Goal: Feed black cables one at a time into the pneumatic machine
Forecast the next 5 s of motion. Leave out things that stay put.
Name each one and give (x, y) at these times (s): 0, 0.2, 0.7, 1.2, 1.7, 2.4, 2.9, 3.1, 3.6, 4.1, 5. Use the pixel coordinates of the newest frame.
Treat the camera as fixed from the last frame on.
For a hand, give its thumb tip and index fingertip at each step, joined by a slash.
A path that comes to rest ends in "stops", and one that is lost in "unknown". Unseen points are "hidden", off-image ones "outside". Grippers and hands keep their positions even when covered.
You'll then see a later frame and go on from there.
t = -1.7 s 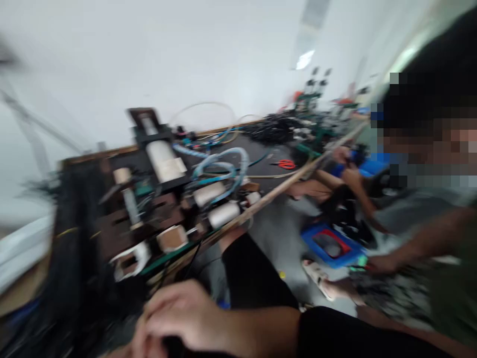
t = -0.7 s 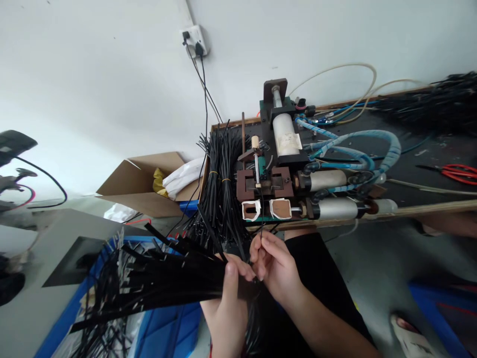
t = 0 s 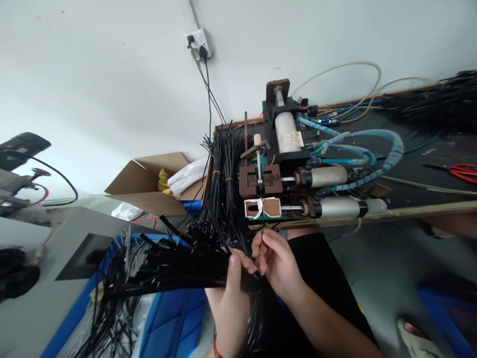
bundle of black cables: (198, 268) (207, 280) (225, 279) (229, 254) (214, 257) (217, 255) (224, 261) (221, 255) (212, 252) (192, 262) (191, 257)
single black cable: hidden hidden hidden hidden hidden hidden hidden hidden (270, 236) (265, 234) (263, 224)
left hand: (236, 252)/(246, 267) (246, 268)/(254, 289) (260, 276)/(272, 299) (263, 252)/(261, 247) (250, 251)/(251, 252) (250, 250)/(248, 249) (260, 261)/(249, 252) (255, 253)/(250, 255) (242, 246)/(250, 258) (234, 251)/(237, 262) (230, 247)/(234, 262)
right hand: (263, 231)/(256, 245) (256, 236)/(254, 250) (265, 255)/(275, 263) (266, 235)/(262, 245) (264, 227)/(259, 235) (264, 225)/(259, 234) (252, 249)/(250, 247) (262, 254)/(251, 256) (269, 235)/(267, 245) (265, 222)/(263, 233) (264, 221)/(262, 233)

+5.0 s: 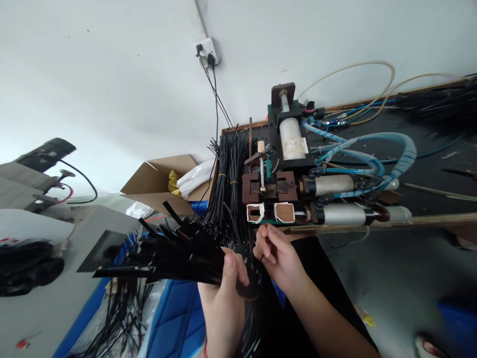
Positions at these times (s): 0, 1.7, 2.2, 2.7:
bundle of black cables: (194, 259) hidden hidden (238, 251)

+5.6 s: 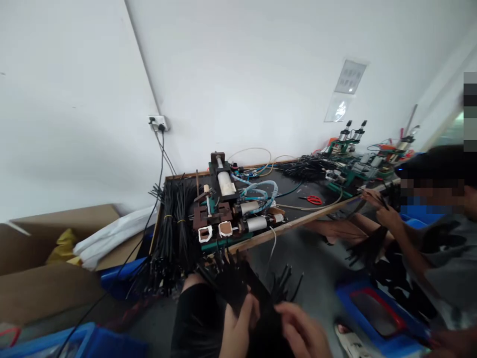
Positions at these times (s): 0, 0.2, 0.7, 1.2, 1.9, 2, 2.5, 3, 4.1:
bundle of black cables: (238, 290) (206, 286) (184, 275) (173, 273) (161, 267) (161, 267) (162, 268) (171, 273) (175, 275)
single black cable: hidden (224, 258) (219, 251) (219, 248) (213, 241) (213, 241) (213, 240) (212, 249) hidden
left hand: (252, 287)/(251, 286) (237, 282)/(234, 283) (211, 269)/(216, 274) (203, 260)/(209, 277) (193, 254)/(199, 268) (194, 254)/(199, 268) (195, 257)/(198, 270) (201, 262)/(207, 274) (206, 261)/(205, 273)
right hand: (278, 323)/(272, 308) (229, 278)/(227, 281) (217, 251)/(217, 264) (221, 244)/(213, 257) (211, 241)/(211, 251) (212, 242)/(212, 252) (213, 242)/(213, 251) (211, 250)/(209, 265) (218, 242)/(217, 254)

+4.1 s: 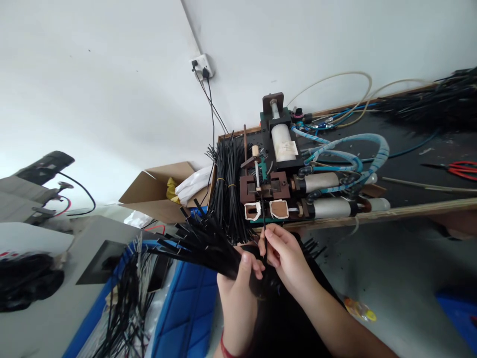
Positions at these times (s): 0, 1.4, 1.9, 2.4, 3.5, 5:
bundle of black cables: (216, 254) (230, 259) (232, 250) (230, 248) (216, 256) (212, 264)
single black cable: hidden hidden (256, 241) (269, 236) (271, 227) (264, 226)
left hand: (248, 249)/(249, 256) (254, 257)/(263, 289) (261, 251)/(263, 267) (261, 252)/(263, 256) (250, 256)/(250, 269) (249, 267)/(254, 281)
right hand: (264, 228)/(263, 239) (252, 257)/(262, 259) (258, 247)/(259, 254) (270, 231)/(263, 244) (273, 233)/(270, 242) (263, 226)/(269, 243)

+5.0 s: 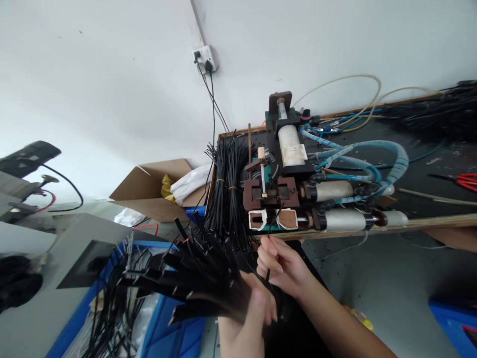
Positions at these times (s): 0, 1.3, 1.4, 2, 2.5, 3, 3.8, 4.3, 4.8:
bundle of black cables: (212, 281) (226, 282) (222, 285) (246, 287) (247, 276) (223, 276) (212, 277) (213, 275) (232, 274)
single black cable: hidden hidden hidden hidden (277, 263) (281, 253) (269, 238) (268, 238) (253, 257)
left hand: (255, 286)/(260, 302) (267, 283)/(269, 300) (260, 282)/(264, 296) (275, 294)/(290, 323) (283, 286)/(281, 282) (254, 277)/(267, 284) (244, 272)/(257, 291) (243, 272)/(258, 291) (258, 276)/(278, 301)
right hand: (270, 237)/(275, 255) (271, 233)/(277, 251) (270, 235)/(273, 254) (257, 266)/(252, 272) (263, 280)/(267, 287) (281, 243)/(276, 259) (269, 233)/(267, 246) (267, 233)/(264, 244) (251, 257)/(254, 268)

